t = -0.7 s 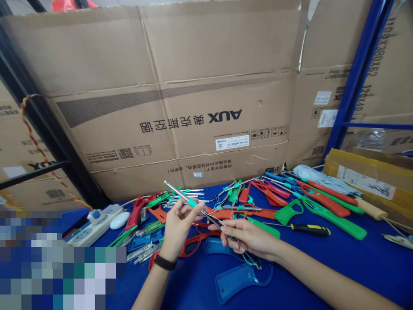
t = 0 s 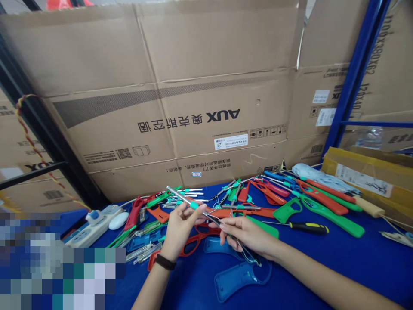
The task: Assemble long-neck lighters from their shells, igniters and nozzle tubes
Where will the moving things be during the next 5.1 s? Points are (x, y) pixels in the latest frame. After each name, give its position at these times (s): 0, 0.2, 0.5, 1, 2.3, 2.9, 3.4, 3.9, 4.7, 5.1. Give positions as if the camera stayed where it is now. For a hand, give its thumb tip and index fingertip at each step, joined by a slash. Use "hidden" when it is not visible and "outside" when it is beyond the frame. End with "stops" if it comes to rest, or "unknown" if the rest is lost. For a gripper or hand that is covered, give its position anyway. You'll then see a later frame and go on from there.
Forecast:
left hand: (207, 206)/(202, 204) (214, 212)/(205, 212) (207, 206)/(198, 210) (205, 205)/(191, 210) (202, 204)/(190, 209) (205, 205)/(198, 208) (207, 207)/(201, 210) (205, 204)/(201, 206) (205, 203)/(196, 208) (208, 207)/(204, 203)
right hand: (218, 223)/(218, 240) (218, 224)/(214, 230) (218, 227)/(212, 221) (219, 223)/(219, 222) (224, 220)/(221, 220) (223, 221)/(222, 224) (224, 217)/(223, 222) (223, 216)/(222, 221) (225, 217)/(218, 216) (224, 214)/(220, 220)

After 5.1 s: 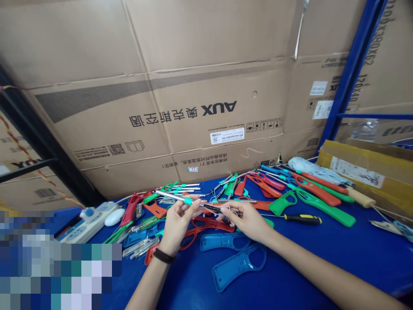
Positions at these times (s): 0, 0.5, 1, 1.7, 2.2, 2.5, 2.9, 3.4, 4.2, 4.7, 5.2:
metal nozzle tube with green collar and wired igniter: (186, 201) (195, 205) (195, 205) (193, 204) (196, 206) (200, 206) (198, 204) (198, 202) (201, 202) (199, 202) (202, 203)
left hand: (203, 201)/(200, 198) (211, 206)/(208, 204) (212, 206)/(209, 205) (209, 204)/(207, 203) (213, 209)/(211, 206) (215, 210)/(211, 207) (209, 203)/(207, 202) (205, 203)/(201, 190) (204, 202)/(201, 195) (202, 203)/(195, 188) (206, 203)/(200, 193)
right hand: (220, 208)/(216, 214) (217, 212)/(214, 218) (218, 214)/(218, 211) (218, 210)/(219, 215) (219, 212)/(218, 220) (219, 213)/(216, 220) (217, 214)/(214, 215) (218, 205)/(217, 215) (223, 207)/(219, 204) (219, 212)/(218, 211) (222, 208)/(221, 209)

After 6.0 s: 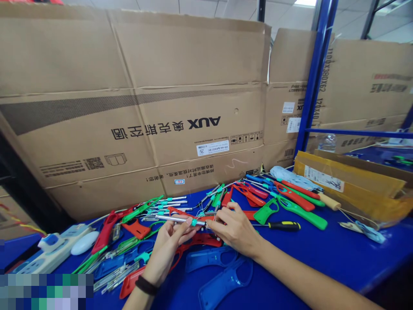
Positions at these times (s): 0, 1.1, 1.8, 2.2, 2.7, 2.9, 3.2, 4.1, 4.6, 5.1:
metal nozzle tube with green collar and wired igniter: (190, 221) (188, 222) (194, 227) (198, 229) (217, 202) (219, 205) (237, 202) (290, 237) (294, 235) (300, 238)
blue lighter shell half: (224, 283) (224, 283) (224, 283) (224, 283) (224, 283) (224, 283) (224, 283) (224, 283) (201, 306) (176, 294)
left hand: (194, 220)/(189, 219) (190, 219)/(187, 211) (195, 221)/(198, 214) (200, 225)/(205, 213) (205, 232)/(212, 224) (206, 229)/(212, 229) (202, 225)/(207, 227) (200, 250)/(192, 254) outside (142, 271)/(147, 275)
right hand: (212, 224)/(210, 227) (204, 231)/(203, 240) (203, 229)/(198, 249) (200, 238)/(195, 244) (211, 212)/(211, 211) (209, 216)/(211, 211) (225, 210)/(230, 210) (270, 236)/(276, 238) (274, 234)/(279, 238) (279, 239)/(282, 235)

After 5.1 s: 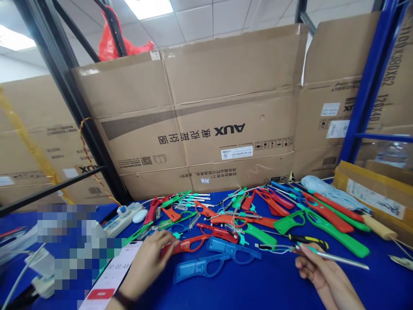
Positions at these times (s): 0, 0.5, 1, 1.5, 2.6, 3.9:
metal nozzle tube with green collar and wired igniter: (319, 254) (316, 252) (314, 251) (320, 251) (316, 250) (286, 259)
blue lighter shell half: (198, 268) (198, 268) (198, 268) (198, 268) (222, 243) (240, 284)
blue lighter shell half: (166, 226) (167, 226) (156, 204) (215, 247) (212, 235) (212, 235)
left hand: (176, 243)/(179, 247) (162, 227)/(165, 227) (146, 205)/(151, 203) (218, 261)/(221, 261) (221, 250)/(223, 246) (234, 299)/(233, 276)
right hand: (295, 249)/(300, 247) (291, 247)/(297, 249) (290, 246)/(298, 250) (297, 244)/(302, 243) (297, 242)/(296, 242) (265, 264)/(268, 262)

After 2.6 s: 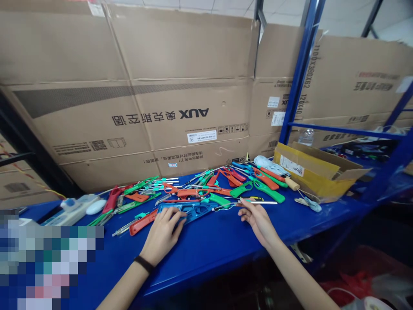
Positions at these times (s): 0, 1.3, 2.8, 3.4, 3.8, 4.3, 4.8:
metal nozzle tube with green collar and wired igniter: (253, 202) (233, 212) (235, 209) (232, 209) (228, 211) (216, 226) (217, 226)
blue lighter shell half: (187, 215) (201, 240) (200, 235) (200, 234) (194, 235) (184, 241) (181, 242)
left hand: (185, 219)/(187, 217) (195, 251)/(194, 236) (197, 245)/(199, 226) (196, 243)/(201, 233) (183, 245)/(191, 236) (174, 251)/(180, 240) (174, 252)/(180, 238)
right hand: (241, 199)/(242, 201) (218, 218)/(221, 219) (217, 216)/(225, 218) (216, 217)/(224, 218) (225, 207)/(229, 204) (202, 237)/(198, 233) (196, 238)/(194, 238)

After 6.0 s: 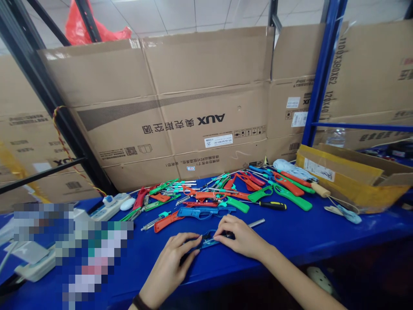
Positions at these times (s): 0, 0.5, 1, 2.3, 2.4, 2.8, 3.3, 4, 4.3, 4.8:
blue lighter shell half: (205, 241) (209, 235) stops
small clear lighter gas tank: hidden hidden hidden (170, 191) (169, 191) (194, 201) (204, 215) (204, 216) (206, 216) (209, 217)
left hand: (198, 250)/(206, 240) (205, 235)/(210, 234) (193, 201)/(197, 203) (175, 190)/(172, 193) (175, 188)/(172, 190) (199, 200)/(199, 202) (210, 216)/(208, 218) (210, 216)/(209, 220) (212, 218)/(210, 221) (214, 218)/(213, 221)
right hand: (215, 238)/(215, 240) (221, 231)/(216, 233) (219, 233)/(217, 232) (219, 231)/(220, 234) (219, 231)/(220, 233) (219, 228)/(219, 231) (221, 223)/(221, 226) (222, 223)/(222, 226) stops

